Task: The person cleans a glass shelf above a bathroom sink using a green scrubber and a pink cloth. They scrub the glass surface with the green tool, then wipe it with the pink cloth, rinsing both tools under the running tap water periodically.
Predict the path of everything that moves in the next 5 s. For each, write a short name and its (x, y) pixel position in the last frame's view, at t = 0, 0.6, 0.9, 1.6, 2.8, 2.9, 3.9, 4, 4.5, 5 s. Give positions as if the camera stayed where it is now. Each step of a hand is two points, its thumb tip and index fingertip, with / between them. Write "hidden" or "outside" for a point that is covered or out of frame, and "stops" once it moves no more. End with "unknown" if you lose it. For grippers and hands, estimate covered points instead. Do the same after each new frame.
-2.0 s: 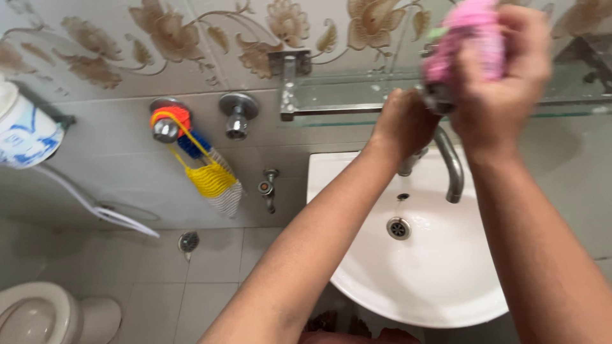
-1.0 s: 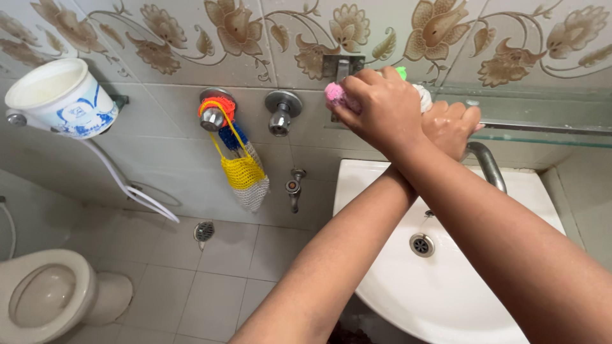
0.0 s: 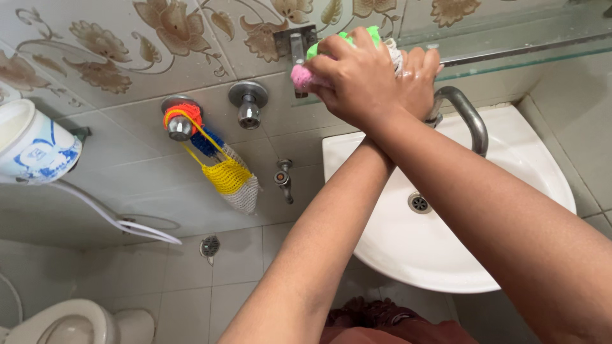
bunched pink, green and white scrubbing cloth: (346, 59) (342, 64) (342, 63) (344, 66) (337, 65) (340, 60) (334, 57) (332, 58) (333, 55) (336, 52)
right hand: (309, 90)/(310, 76) (313, 98)/(313, 91) (307, 91)/(310, 70) (308, 94)/(320, 86) (311, 97)/(317, 90) (311, 87)/(318, 79) (307, 85)/(314, 74) (307, 87)/(312, 76) (304, 85)/(311, 73) (306, 82)/(313, 67)

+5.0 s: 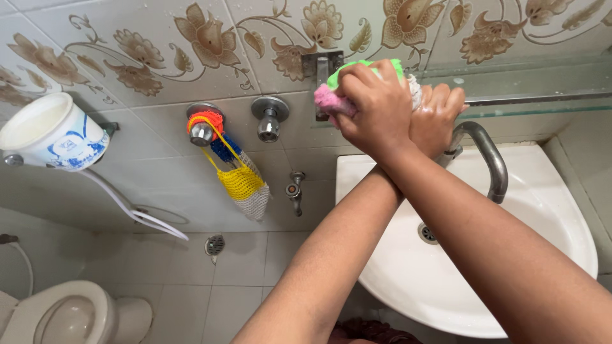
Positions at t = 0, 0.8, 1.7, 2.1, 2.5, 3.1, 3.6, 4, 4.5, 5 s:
right hand: (333, 113)/(342, 100) (337, 117)/(343, 107) (329, 118)/(341, 104) (334, 123)/(342, 109) (330, 117)/(340, 102) (328, 124)/(340, 110) (328, 122)/(339, 109) (331, 123)/(343, 107) (324, 105)/(346, 94) (323, 94)/(345, 89)

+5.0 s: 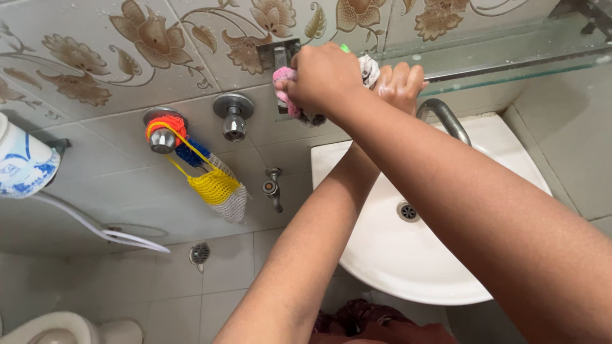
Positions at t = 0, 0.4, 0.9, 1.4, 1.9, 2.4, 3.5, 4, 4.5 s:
bunched pink, green and white scrubbing cloth: (325, 82) (338, 86) (357, 79) (379, 65) (387, 65) (404, 64) (354, 42) (356, 47) (356, 48)
left hand: (422, 85)/(411, 86) (430, 95)/(423, 96) (455, 109)/(451, 99) (473, 123)/(462, 108) (446, 111)/(431, 78) (440, 112)/(440, 83) (448, 110)/(447, 91) (443, 103)/(443, 87) (445, 97)/(450, 98)
right hand: (279, 86)/(301, 79) (299, 89)/(321, 83) (322, 84)/(341, 72) (339, 80)/(346, 66) (346, 89)/(367, 48) (376, 72)/(390, 52) (317, 57)/(313, 54) (315, 67)/(317, 65) (313, 61)/(319, 56)

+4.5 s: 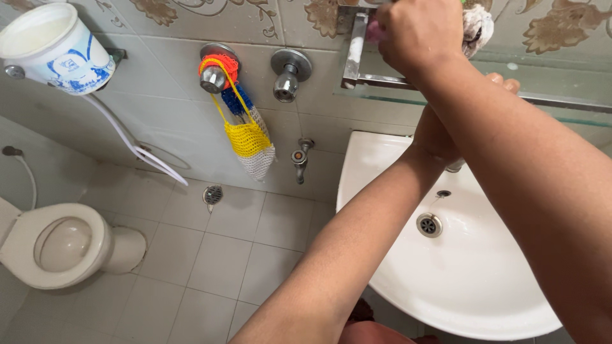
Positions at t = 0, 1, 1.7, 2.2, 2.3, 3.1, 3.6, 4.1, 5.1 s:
bunched pink, green and white scrubbing cloth: (430, 29) (455, 43) outside outside outside (581, 101) (553, 90) (552, 95) outside
left hand: (507, 100)/(512, 103) (497, 114)/(501, 84) (513, 107)/(498, 103) (525, 92)/(483, 103) (525, 90)/(483, 100) (499, 92)/(488, 112) (478, 86)/(470, 91) (494, 68)/(481, 103) (484, 87)/(472, 106)
right hand: (382, 32)/(389, 28) (396, 48)/(416, 39) (586, 80)/outside (592, 96)/outside (593, 98)/outside (536, 121)/(580, 77) (499, 107)/(538, 80) (503, 108)/(517, 84) outside

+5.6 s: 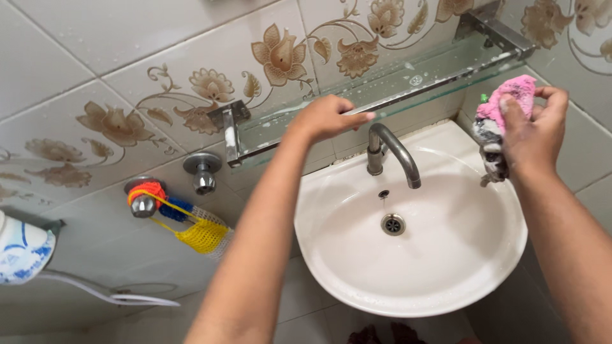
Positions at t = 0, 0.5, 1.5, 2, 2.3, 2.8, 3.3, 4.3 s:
bunched pink, green and white scrubbing cloth: (503, 117) (482, 92) (444, 93) (479, 105) (478, 95) (454, 100) (440, 90) (441, 128)
left hand: (372, 113)/(354, 127) (421, 81)/(402, 93) (416, 89)/(399, 99) (434, 83)/(424, 72) (447, 95)/(431, 79) (436, 92)/(425, 79) (421, 84)/(418, 89) (449, 100)/(408, 110)
right hand: (503, 100)/(533, 90) (486, 87)/(506, 64) (445, 85)/(454, 74) (509, 66)/(490, 69) (503, 70)/(478, 61) (460, 99)/(471, 75) (440, 98)/(456, 77) (458, 85)/(475, 77)

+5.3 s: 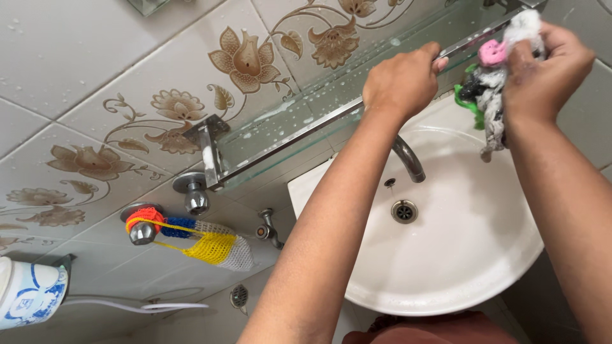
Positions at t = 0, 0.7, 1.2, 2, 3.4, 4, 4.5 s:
bunched pink, green and white scrubbing cloth: (497, 78) (490, 73) (495, 68) (466, 91) (491, 67) (462, 78) (484, 74)
right hand: (526, 49)/(525, 30) (510, 48)/(508, 35) (526, 42)/(525, 31) (507, 40)/(499, 43) (523, 28)/(523, 25) (471, 63)/(470, 58) (502, 43)/(501, 36)

